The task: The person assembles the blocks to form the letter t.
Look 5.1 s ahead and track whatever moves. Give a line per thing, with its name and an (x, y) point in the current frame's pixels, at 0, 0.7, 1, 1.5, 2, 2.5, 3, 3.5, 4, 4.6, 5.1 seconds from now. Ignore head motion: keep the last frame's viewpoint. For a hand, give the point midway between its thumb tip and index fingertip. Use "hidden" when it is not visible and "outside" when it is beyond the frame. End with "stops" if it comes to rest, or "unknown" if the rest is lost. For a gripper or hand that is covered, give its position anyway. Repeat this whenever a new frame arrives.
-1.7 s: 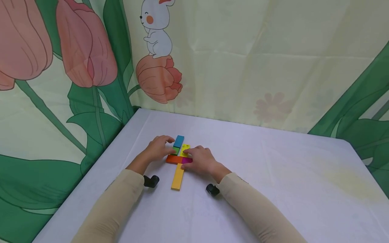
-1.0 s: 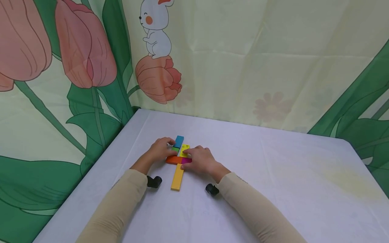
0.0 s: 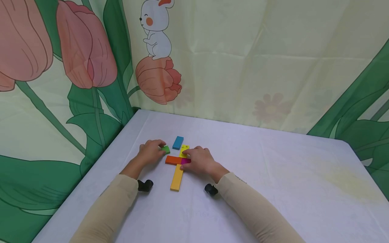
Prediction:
small green square block: (165, 149) (162, 152) (160, 155) (158, 159) (157, 159) (157, 162) (159, 169) (166, 180) (172, 188) (175, 195) (174, 197)
left hand: (167, 150) (165, 152) (163, 155) (160, 159) (161, 159) (160, 163) (164, 171) (169, 182) (175, 190) (179, 198) (178, 202)

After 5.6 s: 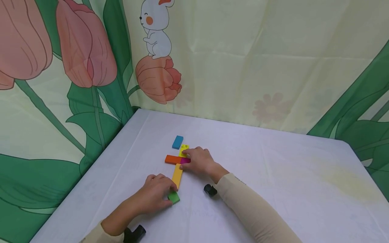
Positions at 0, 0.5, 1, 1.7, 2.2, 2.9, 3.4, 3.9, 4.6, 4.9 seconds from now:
left hand: (176, 201) (176, 201) (175, 200) (175, 200) (174, 200) (175, 201) (172, 190) (170, 160) (175, 146) (177, 144)

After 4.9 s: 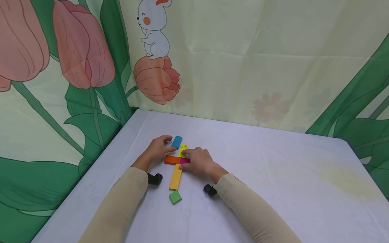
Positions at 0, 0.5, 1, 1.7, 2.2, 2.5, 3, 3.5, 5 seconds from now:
blue rectangular block: (177, 142) (177, 141) (176, 142) (172, 145) (172, 145) (171, 146) (172, 146) (171, 147) (171, 159)
left hand: (176, 144) (178, 143) (175, 144) (170, 145) (172, 144) (172, 145) (175, 145) (174, 146) (174, 160)

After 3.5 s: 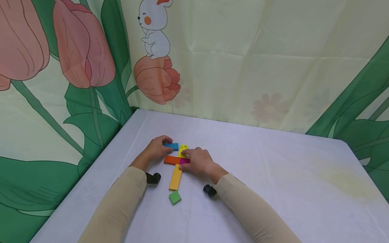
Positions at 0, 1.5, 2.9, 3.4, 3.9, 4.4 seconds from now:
blue rectangular block: (171, 147) (171, 159) (181, 190) (185, 197) (188, 203) (188, 206)
left hand: (174, 146) (174, 160) (186, 192) (189, 198) (192, 205) (193, 210)

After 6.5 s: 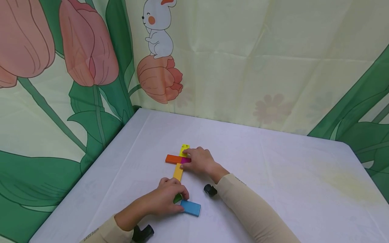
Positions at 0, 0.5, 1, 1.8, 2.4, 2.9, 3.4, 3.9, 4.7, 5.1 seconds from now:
left hand: (188, 209) (188, 207) (188, 207) (187, 207) (187, 206) (182, 199) (180, 200) (180, 199) (187, 199) (187, 199)

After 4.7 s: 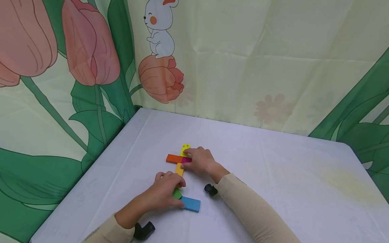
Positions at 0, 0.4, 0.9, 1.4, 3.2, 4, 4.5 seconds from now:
left hand: (187, 199) (188, 199) (188, 199) (186, 197) (178, 195) stops

